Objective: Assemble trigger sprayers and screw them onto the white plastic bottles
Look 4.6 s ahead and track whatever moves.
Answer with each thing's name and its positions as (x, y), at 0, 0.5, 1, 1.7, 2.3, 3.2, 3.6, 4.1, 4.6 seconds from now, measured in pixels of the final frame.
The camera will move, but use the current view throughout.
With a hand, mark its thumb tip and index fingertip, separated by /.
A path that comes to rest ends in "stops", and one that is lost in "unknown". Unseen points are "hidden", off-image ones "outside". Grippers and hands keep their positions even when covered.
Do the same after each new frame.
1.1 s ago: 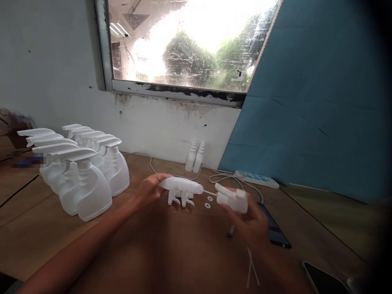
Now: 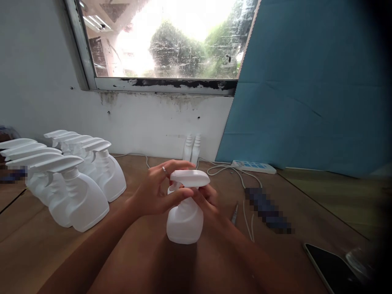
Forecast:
white plastic bottle: (185, 220) (185, 219) (185, 221) (184, 222) (187, 229) (121, 183) (121, 182) (125, 183) (125, 183)
white trigger sprayer head: (190, 178) (189, 179) (188, 181) (187, 183) (190, 186) (113, 151) stops
left hand: (194, 190)/(193, 167) (194, 181)/(191, 179) (192, 184)/(189, 183) (193, 187)/(188, 185) (169, 203)/(166, 179) (120, 198)/(112, 192) (119, 199)/(102, 188) (145, 187)/(136, 169) (176, 205)/(181, 193)
right hand: (192, 188)/(184, 187) (185, 193)/(183, 176) (182, 197)/(179, 175) (187, 202)/(178, 187) (181, 213)/(178, 202) (214, 208)/(209, 209) (226, 205)/(221, 211) (219, 209)/(213, 212) (209, 212)/(204, 204)

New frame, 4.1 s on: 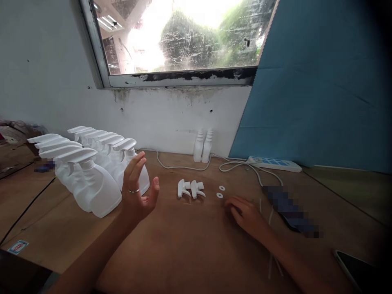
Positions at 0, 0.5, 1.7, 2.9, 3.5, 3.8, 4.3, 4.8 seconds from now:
white trigger sprayer head: (183, 188) (184, 189) (196, 221) (199, 221) (199, 221) (198, 221) (193, 218) (193, 220)
small white ring washer: (219, 195) (219, 195) (199, 215) (200, 216) (200, 216) hidden hidden hidden
thin white dip tube: (271, 241) (271, 241) (271, 241) (271, 241) (271, 241) (271, 241) (267, 242) (265, 221)
left hand: (156, 179)/(147, 161) (186, 200)/(192, 188) (196, 225)/(196, 217) (198, 227)/(202, 224) (197, 227)/(203, 226) (195, 225)/(200, 224) (189, 224)/(193, 214) (191, 225)/(195, 217)
right hand: (232, 206)/(226, 209) (221, 209)/(216, 200) (206, 221)/(198, 217) (207, 225)/(200, 223) (210, 225)/(199, 225) (212, 224)/(200, 223) (262, 228)/(278, 239) (261, 210)/(272, 220)

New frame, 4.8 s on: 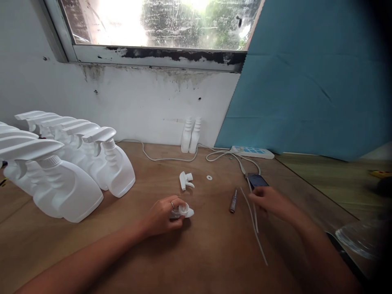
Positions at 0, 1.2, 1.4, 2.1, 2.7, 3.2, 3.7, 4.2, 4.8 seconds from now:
white plastic bottle: (186, 136) (186, 136) (186, 136) (186, 136) (187, 132) (180, 133) (173, 155) (194, 191) (189, 204)
white trigger sprayer head: (184, 212) (180, 212) (179, 212) (189, 202) (273, 170) (284, 169) (280, 172) (286, 172) (219, 165)
thin white dip tube: (254, 207) (191, 168) (184, 167) (180, 159) (234, 148) (235, 150) (225, 159) (243, 182) hidden
left hand: (181, 217)/(186, 210) (184, 218)/(181, 212) (184, 217)/(182, 212) (192, 205)/(193, 198) (193, 140)/(187, 135) (182, 145)/(177, 137) (164, 167)/(166, 153) (176, 203)/(181, 185) (184, 222)/(182, 198)
right hand: (246, 195)/(255, 203) (183, 182)/(194, 195) (181, 185)/(192, 197) (194, 213)/(192, 196) (269, 171)/(273, 169) (281, 171)/(288, 165) (274, 177)/(284, 167) (274, 175)/(285, 164) (250, 161)/(222, 139)

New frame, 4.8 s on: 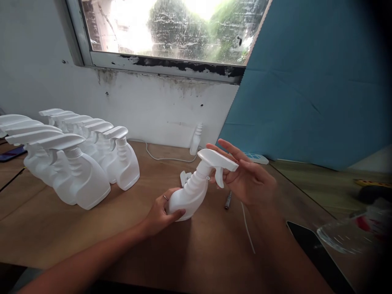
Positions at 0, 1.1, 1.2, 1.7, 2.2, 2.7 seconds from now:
white trigger sprayer head: (216, 162) (194, 162) (193, 163) (193, 161) (193, 165) (192, 167)
left hand: (185, 210)/(183, 192) (184, 208)/(180, 182) (182, 203)/(177, 172) (200, 160)/(200, 157) (201, 162)/(200, 160) (200, 164)/(198, 164)
right hand: (240, 159)/(220, 141) (192, 173)/(195, 162) (192, 172)/(194, 162) (196, 177)/(192, 170) (190, 177)/(187, 166) (198, 180)/(190, 175)

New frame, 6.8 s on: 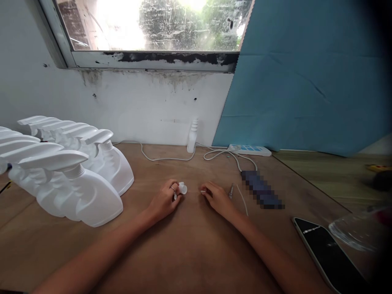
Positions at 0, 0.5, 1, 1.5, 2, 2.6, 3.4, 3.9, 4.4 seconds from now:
white trigger sprayer head: (180, 189) (182, 202) stops
small white ring washer: (203, 191) (185, 197) (183, 198) hidden hidden hidden hidden hidden hidden
thin white dip tube: (243, 202) (243, 202) (243, 202) (243, 202) (243, 202) (249, 221) (190, 157) (184, 160) (183, 159)
left hand: (181, 195)/(179, 195) (182, 205)/(176, 204) (181, 207)/(185, 203) (181, 207)/(185, 203) (180, 207)/(182, 206) (182, 207)/(185, 199) (183, 206)/(184, 201) stops
right hand: (204, 190)/(200, 192) (192, 200)/(184, 200) (194, 206)/(182, 202) (192, 203)/(183, 203) (196, 204)/(182, 195) (250, 219)/(256, 227) (188, 167)/(195, 184) (184, 170)/(192, 186) (183, 171)/(193, 187)

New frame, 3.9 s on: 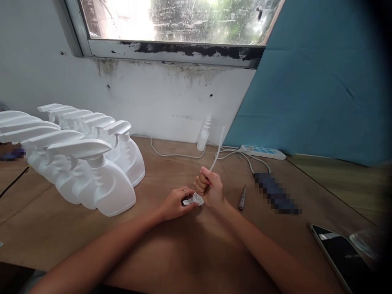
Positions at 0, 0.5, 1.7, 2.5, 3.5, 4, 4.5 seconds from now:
white trigger sprayer head: (195, 200) (196, 200) (193, 200) (197, 199) (197, 198) (189, 189) (181, 181)
thin white dip tube: (217, 156) (217, 154) (204, 160) (220, 165) (220, 165) (181, 152) (177, 149)
black smartphone with pale edge: (342, 258) (342, 258) (342, 258) hidden (289, 182) stops
left hand: (198, 204)/(198, 200) (198, 204)/(198, 199) (199, 204)/(196, 203) (198, 204)/(196, 201) (198, 203)/(198, 200) (192, 192)/(189, 188) (186, 185)/(185, 178)
right hand: (204, 167)/(210, 184) (204, 168)/(211, 185) (194, 175)/(205, 191) unknown

